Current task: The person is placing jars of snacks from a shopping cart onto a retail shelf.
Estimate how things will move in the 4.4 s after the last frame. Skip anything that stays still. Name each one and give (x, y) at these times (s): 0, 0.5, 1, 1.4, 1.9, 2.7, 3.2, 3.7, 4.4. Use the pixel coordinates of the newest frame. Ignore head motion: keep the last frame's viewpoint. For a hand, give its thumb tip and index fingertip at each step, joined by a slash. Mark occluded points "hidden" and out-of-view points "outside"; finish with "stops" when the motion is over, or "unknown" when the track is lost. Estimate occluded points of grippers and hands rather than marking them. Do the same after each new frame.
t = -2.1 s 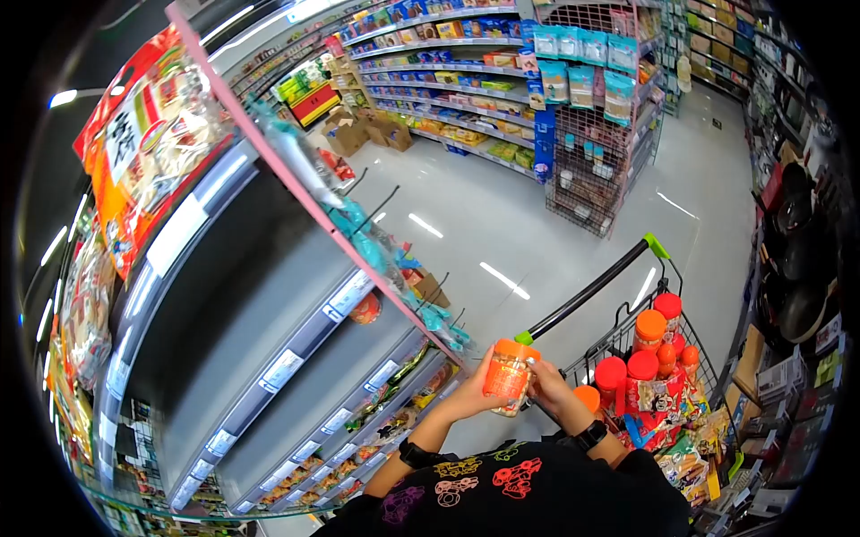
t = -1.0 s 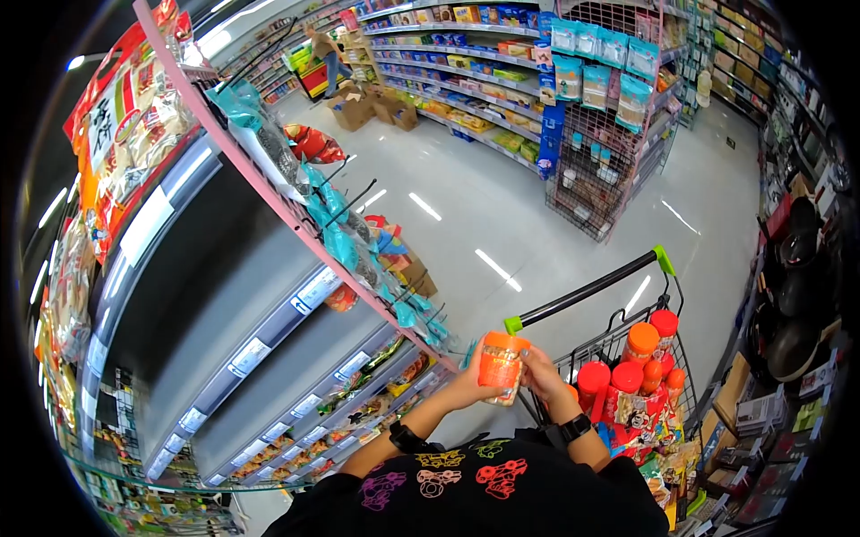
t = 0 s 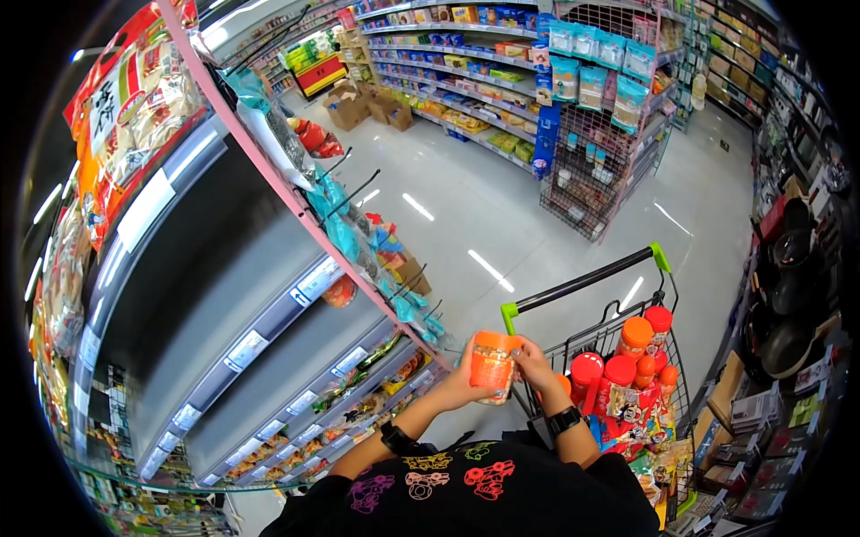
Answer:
orange-lidded snack jar: (492, 367) (490, 368) (489, 371) (488, 371) (482, 369) (443, 371) (431, 396) (431, 396) (422, 366)
left hand: (497, 394)/(475, 334) (494, 393)/(474, 336) (482, 380)/(477, 346) (476, 374)/(471, 344) (470, 367)/(470, 342) (418, 384)/(418, 330) (385, 388)/(421, 357) (389, 386)/(424, 359) (383, 375)/(410, 359)
right hand: (511, 347)/(504, 346) (508, 349)/(503, 345) (515, 348)/(499, 344) (513, 352)/(499, 350) (512, 348)/(503, 364) (491, 365)/(459, 361) (447, 422)/(442, 357) (464, 408)/(446, 356) (433, 388)/(438, 325)

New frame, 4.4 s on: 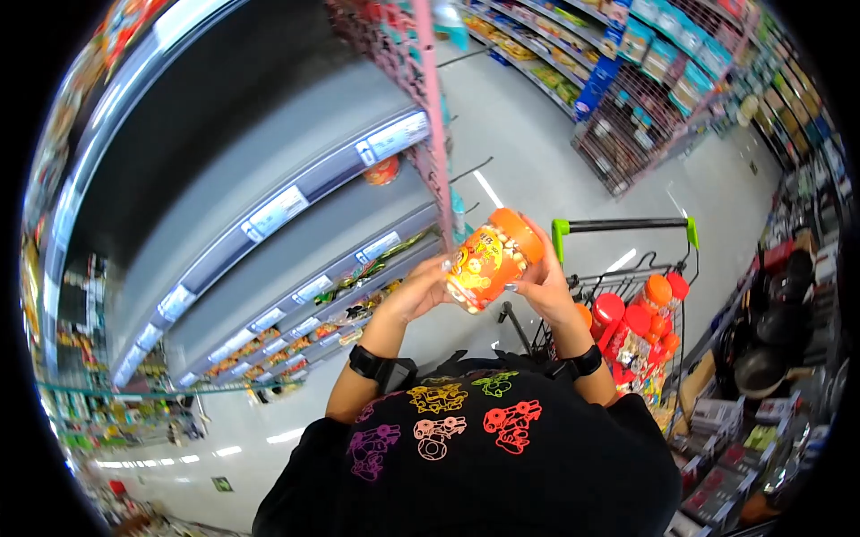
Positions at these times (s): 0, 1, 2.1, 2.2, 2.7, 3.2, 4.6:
orange-lidded snack jar: (493, 259) (345, 212) (324, 209) (322, 207) (330, 201) hidden hidden
left hand: (447, 262)/(471, 252) (361, 234)/(319, 212) (348, 225)/(334, 212) (352, 225)/(335, 208) (357, 216)/(343, 198) (357, 196)/(350, 193) (445, 282)/(442, 275)
right hand: (509, 285)/(521, 218) (350, 232)/(351, 188) (358, 215)/(344, 204) (357, 215)/(344, 202) (359, 217)/(354, 203) (362, 217)/(356, 205) (423, 282)/(420, 256)

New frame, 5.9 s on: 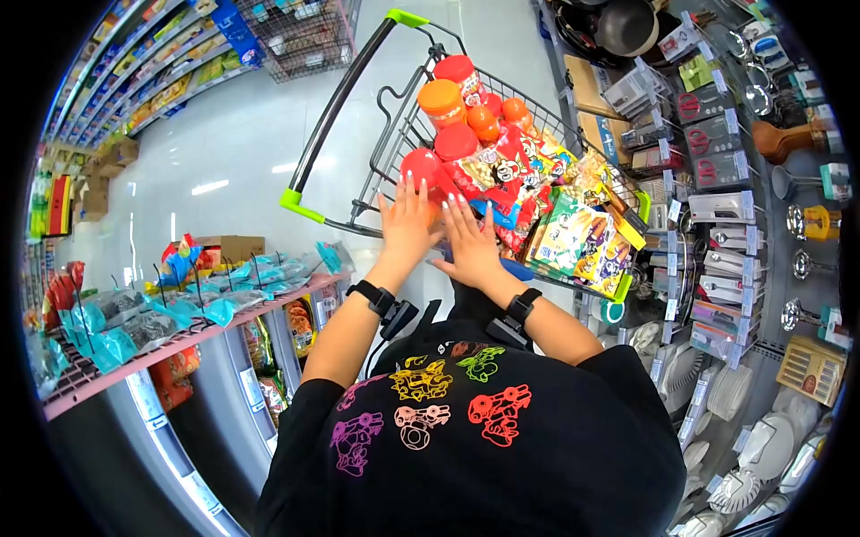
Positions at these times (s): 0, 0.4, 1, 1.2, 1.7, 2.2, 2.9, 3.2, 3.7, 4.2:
orange-lidded snack jar: (433, 215) (420, 211) (395, 220) (320, 255) (201, 340) (195, 386) (202, 399) (202, 402) (210, 399) (199, 412)
left hand: (438, 235)/(424, 182) (425, 228)/(409, 179) (401, 246)/(362, 168) (335, 283)/(244, 210) (221, 380)/(160, 347) (209, 419)/(158, 377) (218, 424)/(169, 383) (216, 429)/(170, 387) (224, 423)/(181, 380) (227, 427)/(170, 395)
right hand: (435, 262)/(449, 208) (424, 249)/(435, 194) (403, 251)/(416, 173) (346, 284)/(340, 187) (206, 356)/(182, 300) (211, 411)/(174, 347) (223, 423)/(166, 344) (233, 422)/(157, 345) (239, 426)/(161, 341) (241, 442)/(146, 371)

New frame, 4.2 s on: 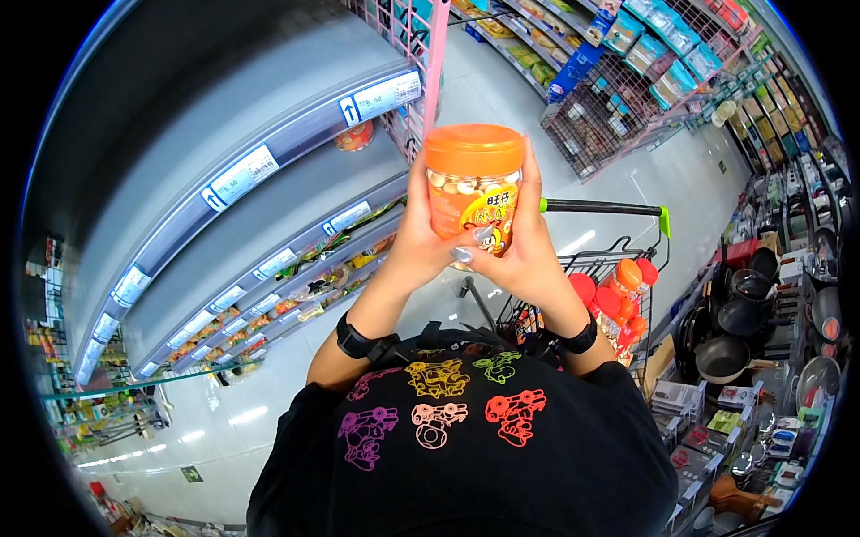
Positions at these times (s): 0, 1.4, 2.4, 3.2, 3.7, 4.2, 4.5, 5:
orange-lidded snack jar: (473, 192) (468, 206) (483, 223) (467, 232) (465, 234) (471, 232) (474, 231) (457, 218)
left hand: (486, 232)/(434, 142) (465, 229)/(452, 167) (446, 218)/(494, 216) (456, 262)/(461, 199) (429, 207)/(440, 184) (427, 197)/(453, 178) (429, 200)/(455, 179) (462, 256)/(434, 163)
right hand: (460, 248)/(531, 138) (481, 231)/(522, 155) (503, 238)/(528, 179) (470, 267)/(524, 180) (508, 219)/(491, 198) (515, 214)/(486, 204) (523, 214)/(491, 204) (474, 255)/(503, 174)

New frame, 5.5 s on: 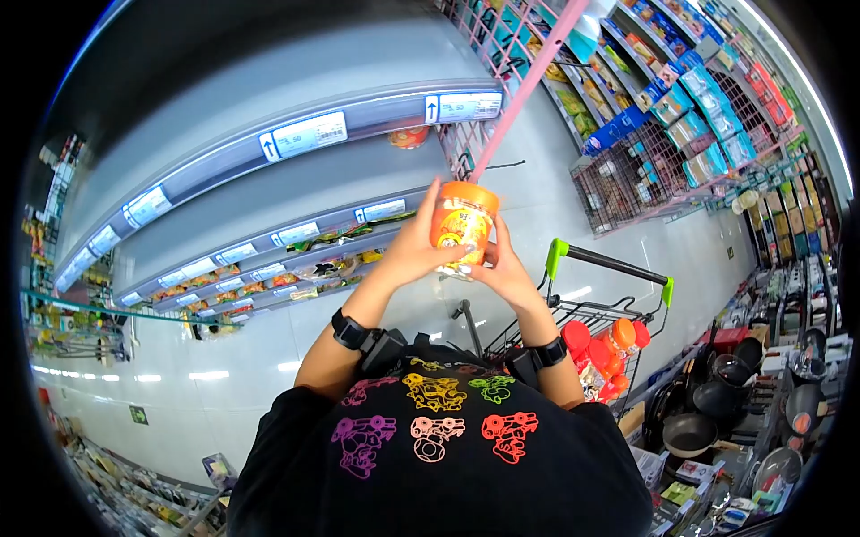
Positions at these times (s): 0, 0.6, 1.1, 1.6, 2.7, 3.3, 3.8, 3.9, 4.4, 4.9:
orange-lidded snack jar: (462, 228) (389, 167) (371, 155) (365, 144) (370, 137) stops
red-lidded snack jar: (576, 340) (576, 340) (576, 340) (576, 340) (576, 340) (579, 346) (568, 347) (566, 348) (586, 344) (578, 283)
left hand: (466, 250)/(437, 180) (391, 196)/(349, 147) (382, 183)/(333, 150) (370, 145)/(368, 135) (552, 291)/(570, 275) (568, 355)/(602, 340) (572, 355)/(598, 340) (569, 355)/(595, 341) (590, 354)/(620, 327) (564, 285)/(583, 222)
right hand: (463, 272)/(493, 209) (392, 199)/(401, 145) (379, 173)/(394, 136) (405, 144)/(390, 139) (572, 321)/(574, 313) (550, 377)/(548, 373) (552, 356)/(548, 349) (556, 358)/(552, 350) (600, 363)/(591, 342) (595, 347)/(614, 288)

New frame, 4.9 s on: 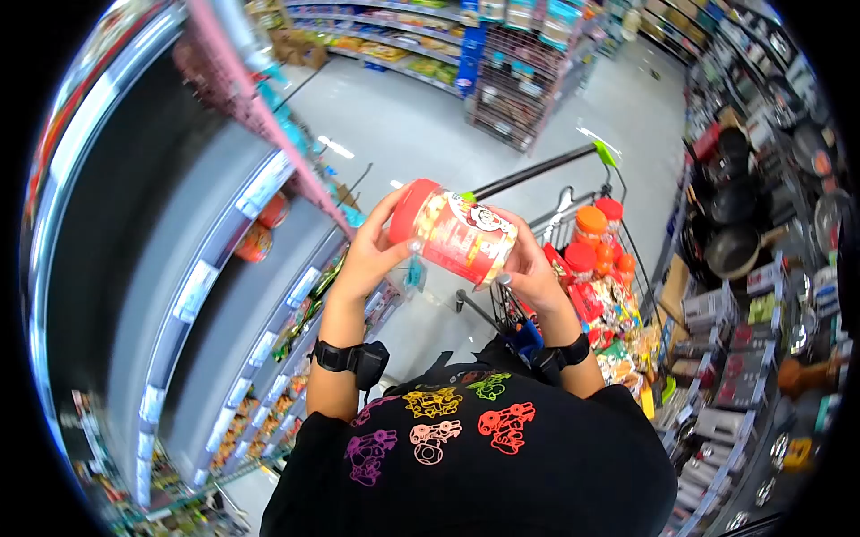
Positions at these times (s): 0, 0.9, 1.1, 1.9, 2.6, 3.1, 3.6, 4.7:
red-lidded snack jar: (453, 232) (353, 277) (351, 296) (336, 267) (349, 285) (362, 300) (370, 294) (332, 273)
left hand: (424, 250)/(408, 183) (316, 265)/(343, 236) (309, 261)/(340, 242) (367, 299)/(334, 223) (356, 339)/(330, 238) (370, 340)/(350, 252) (372, 328)/(352, 245) (339, 288)/(292, 252)
right hand: (497, 278)/(490, 209) (366, 332)/(342, 245) (367, 332)/(340, 260) (353, 297)/(346, 233) (372, 305)/(327, 241) (393, 328)/(337, 257) (402, 316)/(350, 252) (366, 297)/(357, 246)

